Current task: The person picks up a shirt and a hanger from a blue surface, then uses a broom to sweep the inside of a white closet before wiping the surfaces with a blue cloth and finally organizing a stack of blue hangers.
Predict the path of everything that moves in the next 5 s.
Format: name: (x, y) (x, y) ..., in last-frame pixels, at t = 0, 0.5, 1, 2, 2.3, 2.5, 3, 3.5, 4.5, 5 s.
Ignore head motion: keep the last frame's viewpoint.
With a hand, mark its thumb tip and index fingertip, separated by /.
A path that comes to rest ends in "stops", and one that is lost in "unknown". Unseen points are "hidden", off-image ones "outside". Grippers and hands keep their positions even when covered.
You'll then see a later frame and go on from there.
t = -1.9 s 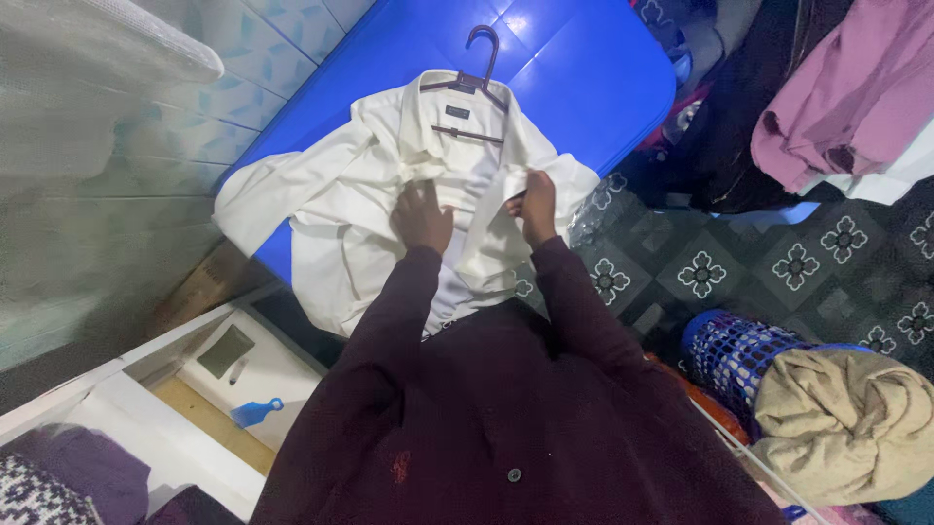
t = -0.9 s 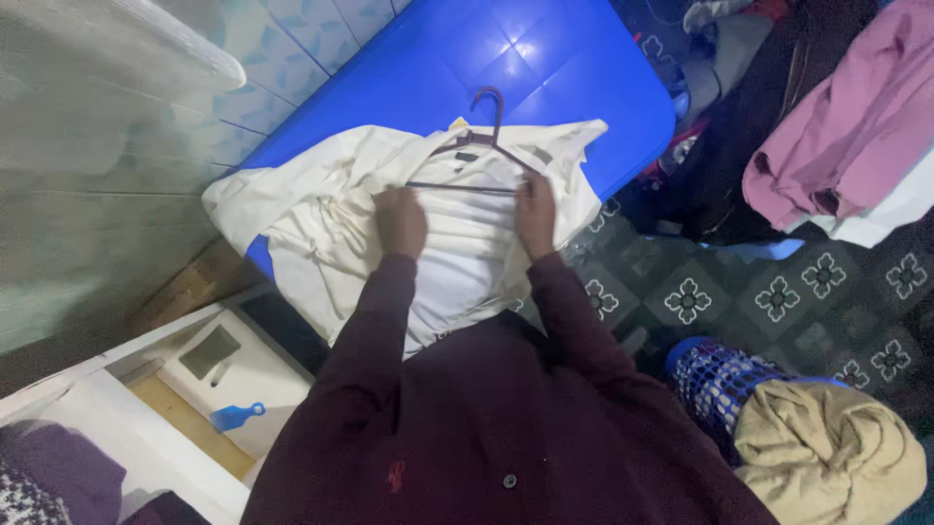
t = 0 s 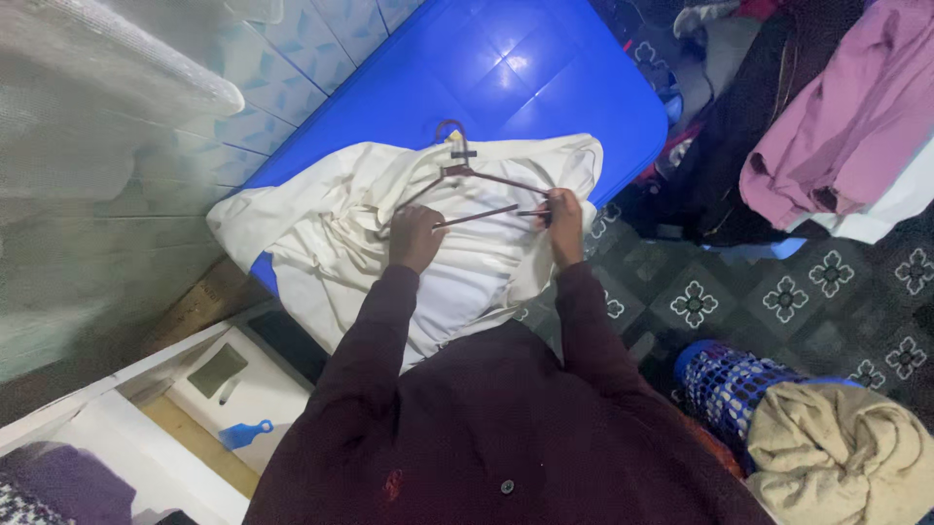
white collared shirt: (416, 241) (416, 241) (416, 241) (424, 293) (417, 325) (430, 356) (600, 431) (688, 479) (812, 432) (853, 382)
dark brown broken hanger: (467, 193) (524, 92) (480, 50) stops
left hand: (446, 231)/(442, 224) (417, 230)/(399, 198) (410, 228)/(399, 200) (426, 277)/(416, 263) (487, 335)/(483, 308) (521, 373)/(527, 342) (632, 436)/(637, 412) (703, 468)/(717, 443) (817, 394)/(815, 378) (792, 368)/(809, 324)
right hand: (557, 193)/(547, 199) (623, 135)/(603, 141) (541, 112)/(546, 99) (527, 264)/(533, 258) (568, 327)/(580, 319) (608, 370)/(615, 366) (695, 441)/(697, 431) (725, 470)/(724, 444) (791, 447)/(827, 436) (851, 416)/(877, 394)

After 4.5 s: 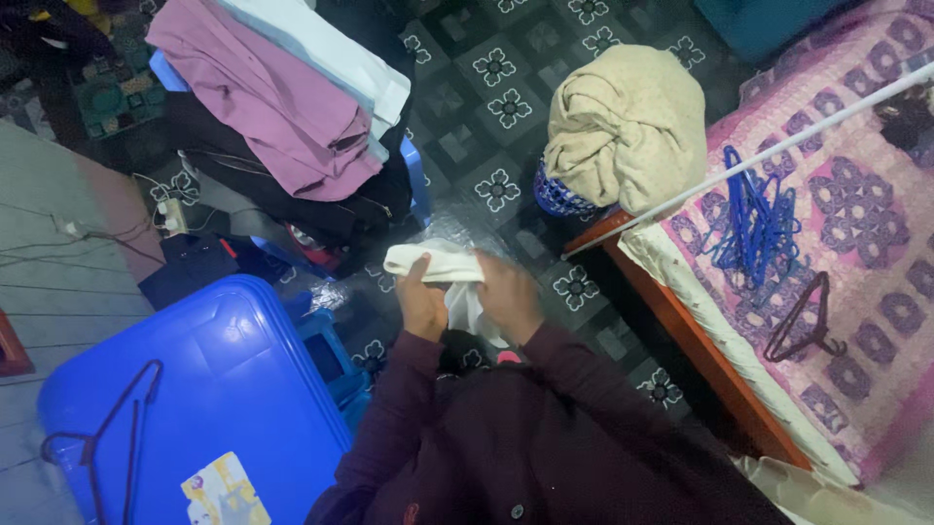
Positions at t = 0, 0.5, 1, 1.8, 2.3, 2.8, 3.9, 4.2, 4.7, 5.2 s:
white collared shirt: (452, 277) (403, 251) (346, 185) (349, 139) (272, 68) (250, 73) (274, 106) stops
dark brown broken hanger: (114, 445) (114, 445) (114, 445) (114, 445) (114, 445) (114, 445) (114, 445) (114, 445) (114, 445) (133, 445)
left hand: (427, 257)/(422, 247) (402, 273)/(361, 255) (390, 200)/(363, 180) (319, 141)/(332, 130) (309, 108)/(327, 103) (234, 121)/(244, 125) (268, 240)/(263, 240) (242, 310)/(237, 311) (224, 401)/(221, 399) (226, 416)/(225, 412)
right hand: (479, 283)/(473, 250) (450, 234)/(431, 211) (379, 176)/(357, 153) (344, 131)/(331, 106) (213, 6)/outside outside (269, 168)/(259, 157) (232, 231)/(228, 231) (179, 343)/(179, 342) (165, 364)/(164, 356)

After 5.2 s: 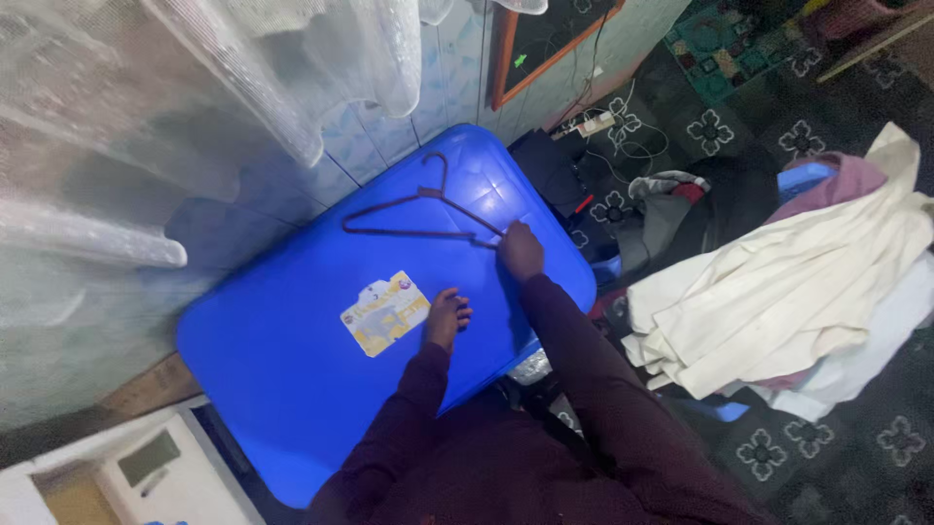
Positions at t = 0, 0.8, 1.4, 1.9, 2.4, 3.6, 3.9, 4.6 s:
dark brown broken hanger: (426, 214) (643, 317) outside outside outside outside outside outside
left hand: (458, 297)/(457, 287) (650, 375)/(649, 375) outside outside outside outside outside outside
right hand: (504, 234)/(510, 231) (675, 424)/(676, 414) outside outside outside outside outside outside

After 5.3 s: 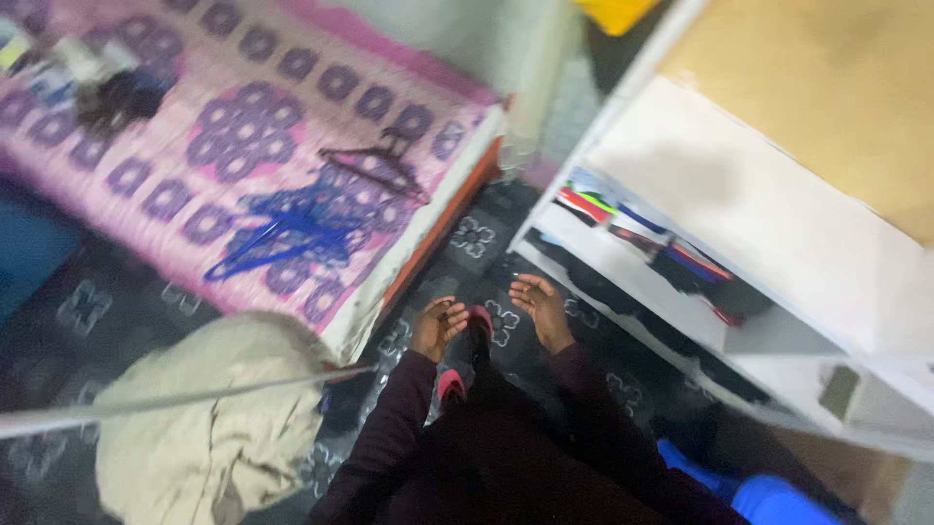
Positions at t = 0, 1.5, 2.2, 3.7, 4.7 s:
left hand: (443, 304)/(451, 299) (584, 358)/(590, 355) (760, 391)/(760, 399) outside outside
right hand: (528, 284)/(520, 279) (722, 379)/(705, 367) outside/(854, 511) outside outside

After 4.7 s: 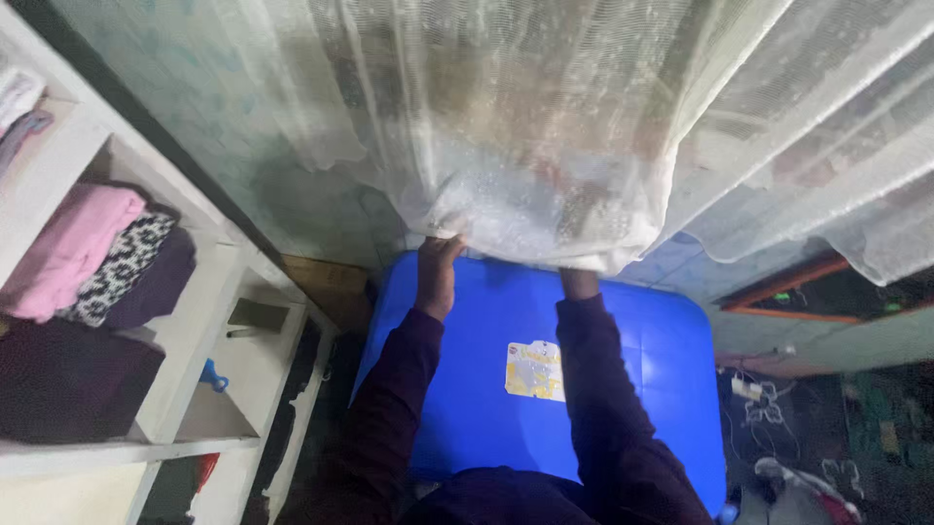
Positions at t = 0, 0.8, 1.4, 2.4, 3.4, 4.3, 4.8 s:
small broom with red handle: hidden (526, 318) (426, 405) (75, 516) outside outside outside
white sheer curtain: (518, 124) (429, 109) (429, 109) (429, 109) hidden hidden hidden
left hand: (459, 240)/(462, 227) (492, 283)/(476, 261) (362, 366)/(364, 352) outside outside outside outside
right hand: (562, 211)/(559, 197) (567, 379)/(579, 376) (502, 444)/(508, 433) outside/(203, 516) outside outside outside

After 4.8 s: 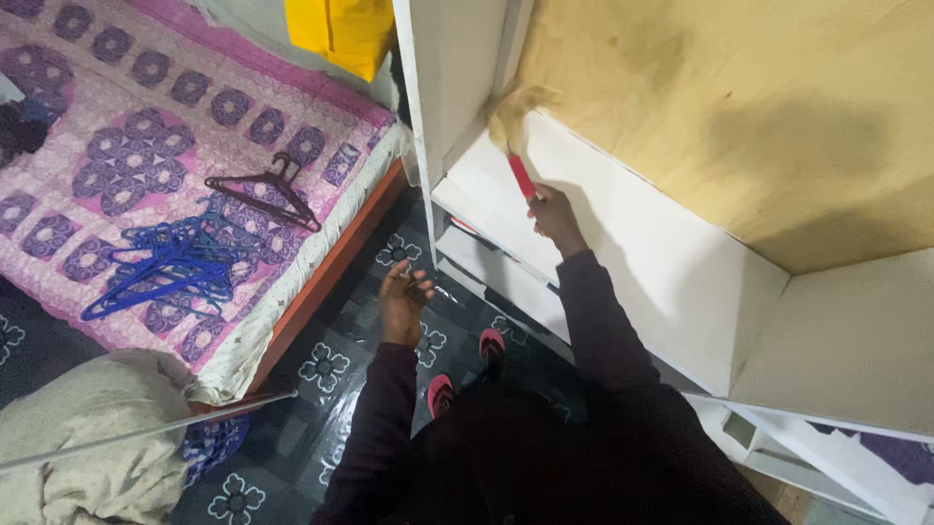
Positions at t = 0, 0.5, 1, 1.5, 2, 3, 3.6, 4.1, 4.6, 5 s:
small broom with red handle: (514, 149) (556, 162) (473, 284) (621, 237) (654, 248) (756, 333) (701, 370) (634, 419) (663, 358) (704, 374)
left hand: (402, 273)/(407, 261) (408, 272)/(411, 259) (415, 276)/(418, 264) (433, 281)/(437, 268) (461, 292)/(464, 279) (586, 361)/(591, 350) (622, 382)/(624, 373) (577, 420)/(580, 419) (644, 412)/(650, 380) (650, 429)/(661, 406)
right hand: (532, 197)/(530, 181) (593, 238)/(584, 222) (548, 302)/(523, 289) (572, 282)/(565, 286) (625, 302)/(621, 299) (695, 352)/(677, 350) (637, 418)/(612, 418) (547, 473)/(551, 450) (598, 440)/(584, 428) (646, 453)/(662, 435)

